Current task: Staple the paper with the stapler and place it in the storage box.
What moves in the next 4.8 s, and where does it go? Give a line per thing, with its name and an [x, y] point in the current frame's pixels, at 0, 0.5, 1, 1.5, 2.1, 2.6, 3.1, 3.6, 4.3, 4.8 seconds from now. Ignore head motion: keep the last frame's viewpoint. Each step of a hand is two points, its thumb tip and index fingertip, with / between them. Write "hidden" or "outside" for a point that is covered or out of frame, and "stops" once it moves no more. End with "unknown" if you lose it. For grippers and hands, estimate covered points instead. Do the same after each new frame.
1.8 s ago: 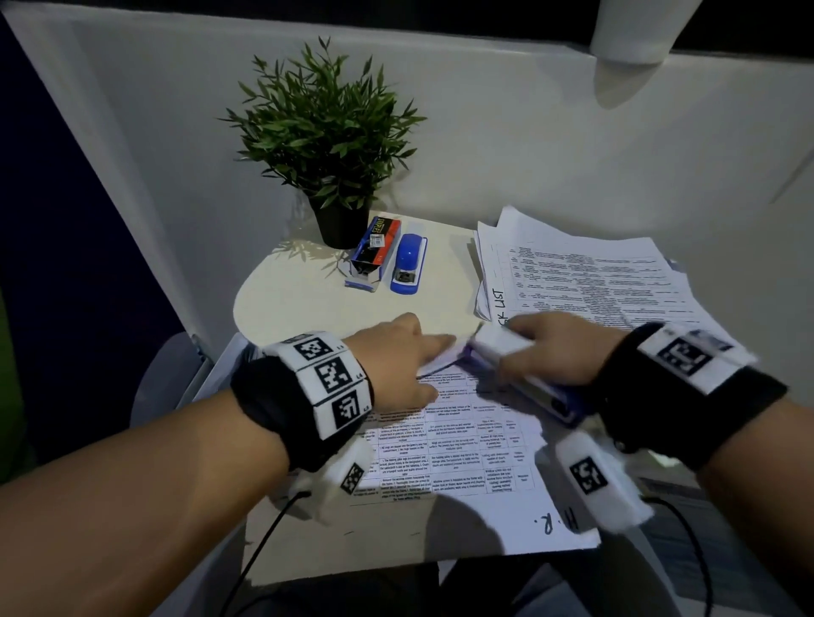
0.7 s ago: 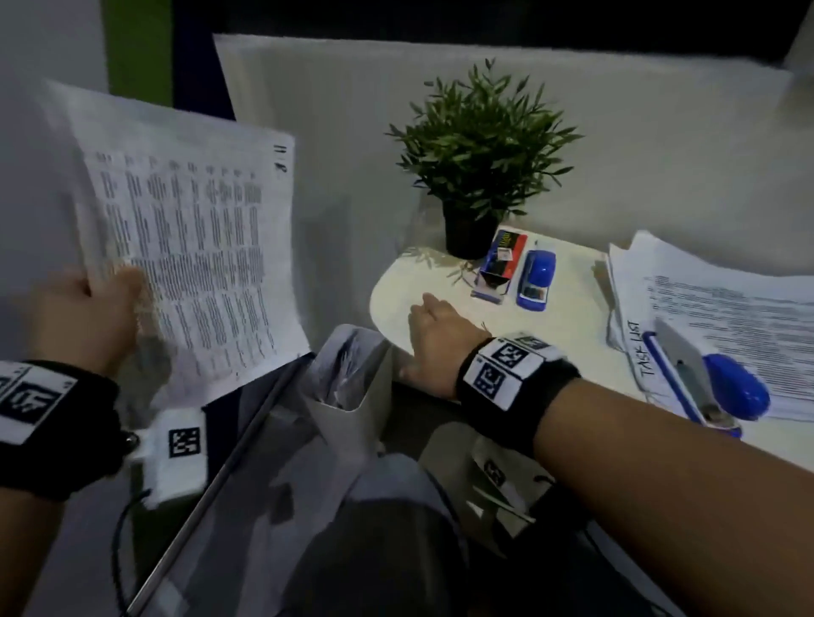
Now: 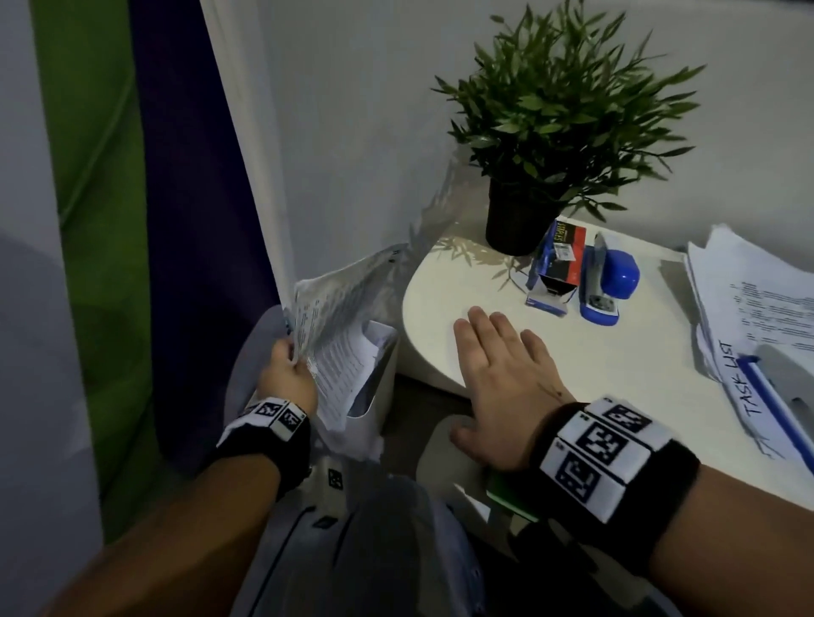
printed paper marked H.R.: [341, 331] [330, 309] [350, 332] [356, 316] [368, 340] [346, 362] [347, 358] [352, 361] hidden hidden
large blue and white stapler: [786, 401] [786, 401] [786, 401] [786, 401] [786, 401] [786, 401] [786, 401] [786, 401] [786, 401] [715, 384]
printed paper marked TASK LIST: [769, 318] [769, 318] [769, 318] [769, 318] [769, 318] [769, 318] [769, 318] [769, 318] [769, 318] [766, 342]
stack of printed papers: [763, 331] [763, 331] [763, 331] [763, 331] [763, 331] [763, 331] [763, 331] [763, 331] [763, 331] [790, 366]
left hand: [295, 354]/[296, 346] [299, 356]/[285, 355] [314, 363]/[312, 354] [330, 351]/[323, 342] [346, 337]/[331, 325] [334, 411]/[326, 405] [338, 418]/[356, 383] [358, 417]/[349, 379] [614, 322]/[635, 283] [723, 319]/[693, 307]
right hand: [442, 421]/[455, 308] [440, 429]/[454, 308] [435, 431]/[452, 307] [434, 434]/[451, 308] [437, 435]/[453, 306] [436, 438]/[452, 309] [440, 432]/[451, 308] [439, 429]/[451, 307] [655, 361]/[654, 308] [796, 466]/[769, 378]

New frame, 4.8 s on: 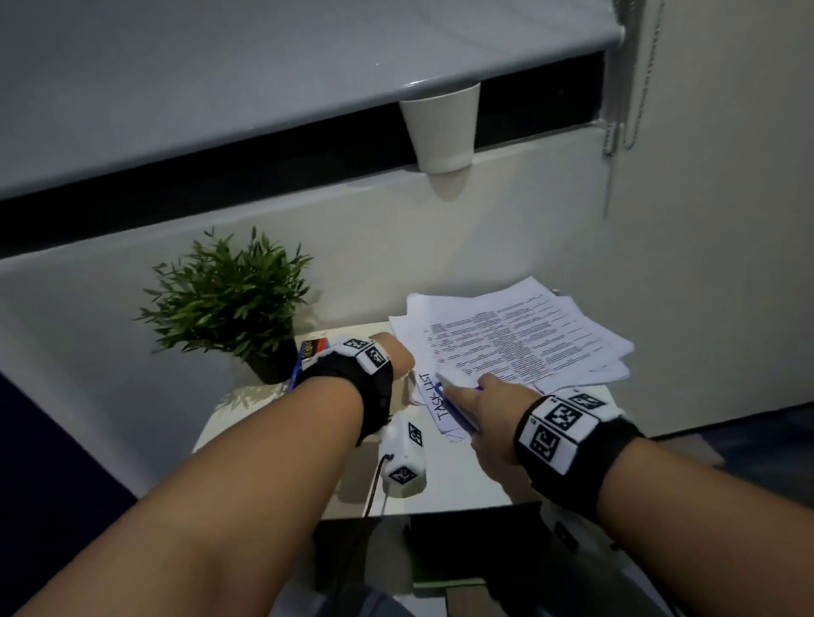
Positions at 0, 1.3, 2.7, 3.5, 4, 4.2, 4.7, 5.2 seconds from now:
large blue and white stapler: [460, 397] [514, 403] [512, 406] [515, 405] [518, 408] [520, 409] [568, 345] [517, 372]
printed paper marked TASK LIST: [509, 341] [464, 429] [464, 434] [464, 427] [464, 426] [464, 431] [399, 367] [421, 416]
stack of printed papers: [528, 350] [481, 417] stops
left hand: [409, 363]/[401, 360] [365, 398]/[359, 397] [380, 390]/[367, 404] [385, 383]/[373, 373] [387, 382]/[375, 390] [395, 414]/[380, 404] [331, 392]/[334, 358] [383, 450]/[388, 407]
right hand: [472, 439]/[443, 388] [517, 405]/[522, 394] [525, 418]/[529, 402] [524, 416]/[531, 399] [524, 416]/[530, 399] [531, 416]/[536, 399] [555, 347]/[573, 332] [501, 350]/[501, 341]

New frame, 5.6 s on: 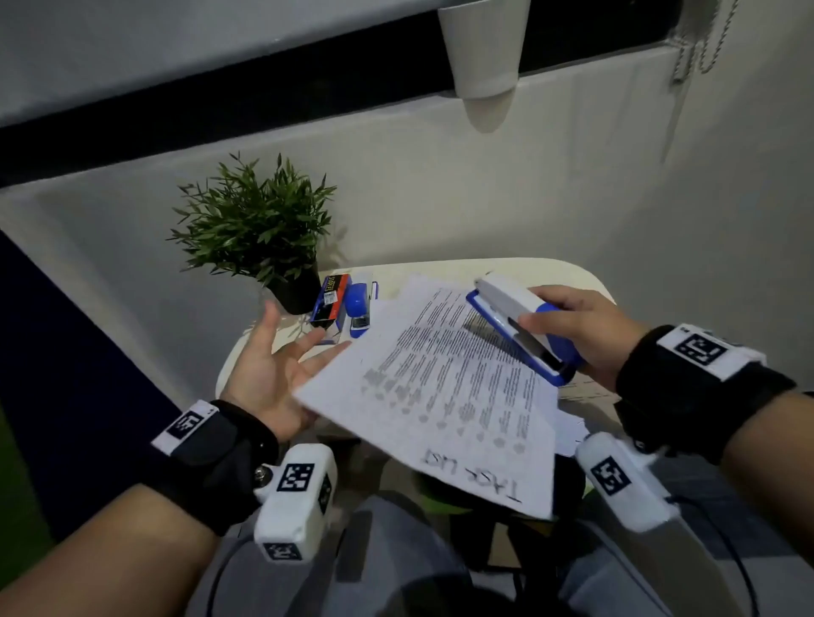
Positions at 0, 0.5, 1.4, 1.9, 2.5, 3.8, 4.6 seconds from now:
large blue and white stapler: [524, 327] [507, 353] [466, 233] [406, 221] [392, 265] [469, 361] [474, 365]
printed paper marked TASK LIST: [445, 394] [451, 397] [459, 441] [443, 453] [445, 467] [449, 466] [454, 467]
left hand: [281, 298]/[332, 330] [368, 414]/[376, 386] [357, 364]/[367, 340] [356, 358]/[364, 333] [371, 358]/[378, 326] [356, 374]/[356, 350] [354, 382]/[369, 357]
right hand: [506, 326]/[505, 305] [496, 355]/[489, 324] [451, 208]/[457, 231] [385, 207]/[395, 216] [374, 198]/[373, 257] [457, 403]/[473, 354] [460, 404]/[464, 348]

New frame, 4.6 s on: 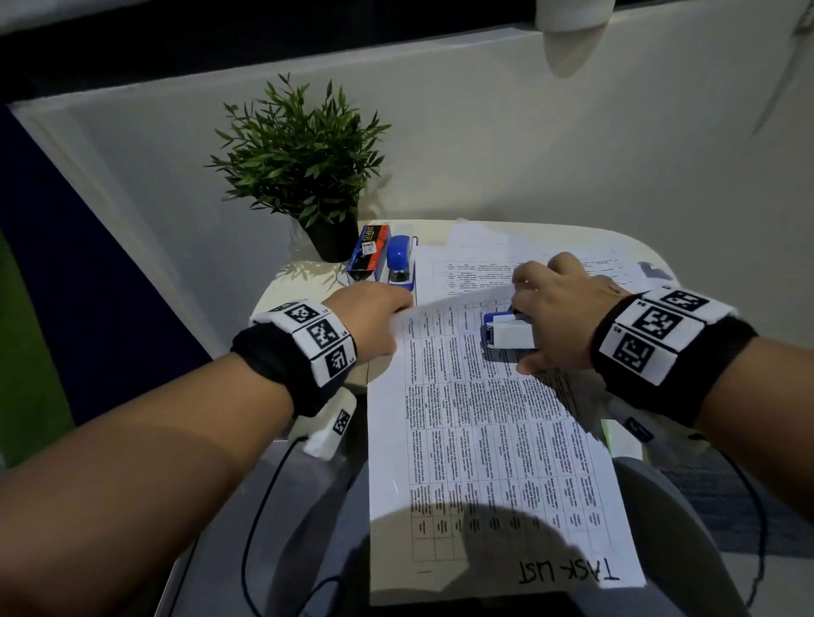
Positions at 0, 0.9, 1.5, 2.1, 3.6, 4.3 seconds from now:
large blue and white stapler: [521, 332] [517, 399] [519, 399] [601, 163] [503, 221] [527, 218]
printed paper marked TASK LIST: [490, 433] [461, 444] [461, 443] [480, 420] [497, 432] [507, 437]
left hand: [394, 336]/[410, 312] [396, 362]/[444, 332] [413, 350]/[446, 341] [417, 313]/[423, 306] [433, 302]/[424, 303] [443, 312]/[438, 311]
right hand: [504, 370]/[511, 314] [525, 403]/[499, 373] [518, 402]/[497, 376] [547, 151]/[559, 149] [508, 156]/[507, 207] [538, 150]/[521, 204]

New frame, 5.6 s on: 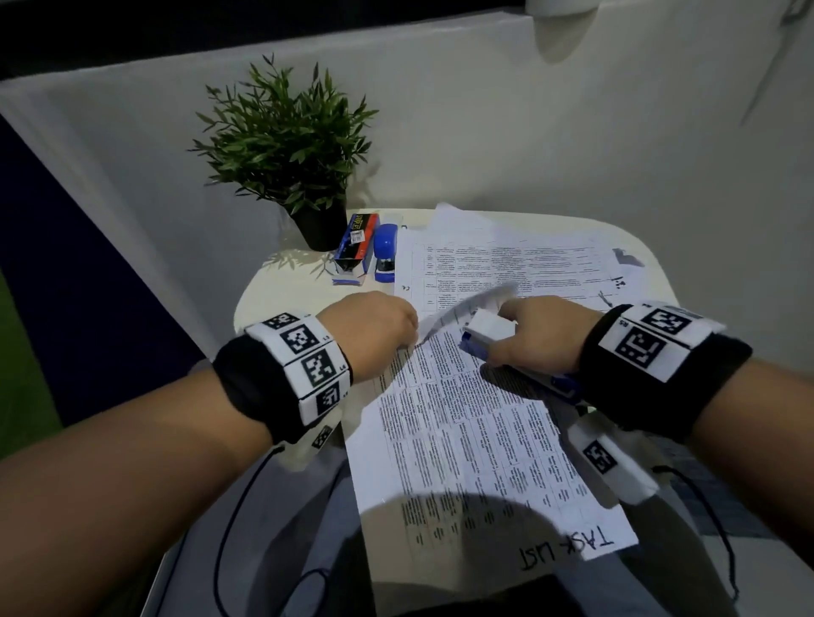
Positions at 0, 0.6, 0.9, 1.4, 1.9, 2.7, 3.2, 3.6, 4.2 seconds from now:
large blue and white stapler: [506, 346] [504, 351] [502, 350] [539, 154] [515, 215] [588, 238] [535, 298] [538, 341] [521, 309]
printed paper marked TASK LIST: [473, 439] [470, 442] [473, 442] [473, 406] [468, 404] [448, 394] [466, 405] [472, 421] [472, 428]
left hand: [397, 337]/[425, 337] [407, 337]/[435, 325] [397, 344]/[405, 348] [437, 283]/[437, 291] [434, 270]/[440, 276] [399, 271]/[402, 278] [459, 298]/[462, 286] [456, 348]/[480, 259] [452, 357]/[493, 325]
right hand: [475, 350]/[489, 329] [476, 355]/[469, 287] [472, 352]/[471, 281] [495, 103]/[513, 114] [488, 154]/[499, 191] [556, 209]/[572, 224] [503, 298]/[518, 283] [523, 355]/[500, 308] [495, 353]/[536, 298]

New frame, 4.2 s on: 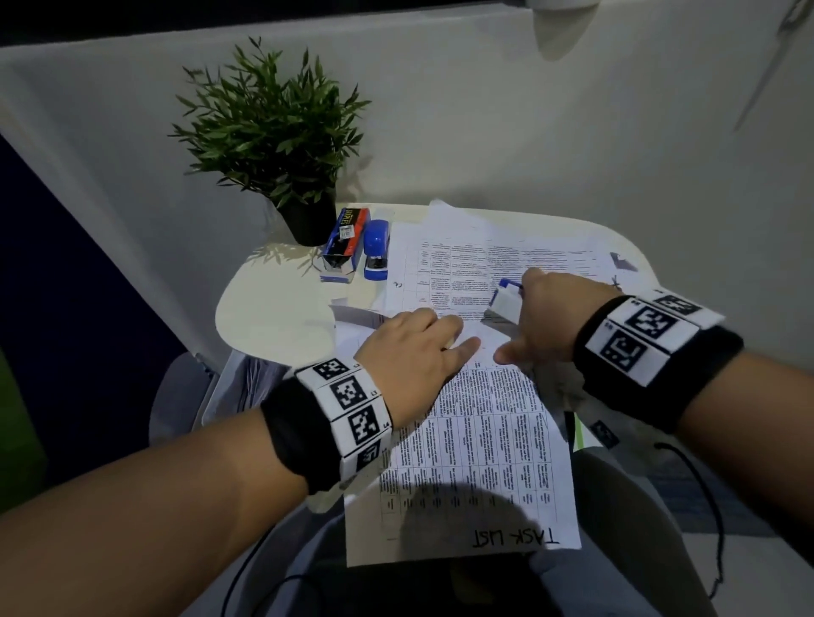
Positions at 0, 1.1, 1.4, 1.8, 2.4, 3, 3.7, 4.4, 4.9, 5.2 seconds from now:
large blue and white stapler: [511, 309] [519, 310] [550, 309] [552, 324] [575, 300] [575, 300] hidden hidden hidden hidden
printed paper marked TASK LIST: [460, 433] [457, 442] [448, 430] [395, 402] [33, 351] [193, 358] [212, 358] [237, 362] [244, 361] [247, 363]
left hand: [441, 361]/[484, 328] [390, 360]/[368, 322] [346, 308]/[350, 306] [315, 345]/[310, 347] outside [123, 371]/[121, 360] [168, 362]/[174, 345] [205, 362]/[209, 359] [220, 350]/[217, 363] [217, 362]/[229, 350]
right hand: [486, 357]/[528, 301] [489, 358]/[539, 306] [507, 330]/[555, 318] [514, 312]/[556, 304] [258, 350]/[267, 296] [257, 374]/[248, 306] [273, 388]/[272, 320] [264, 383]/[269, 318] stops

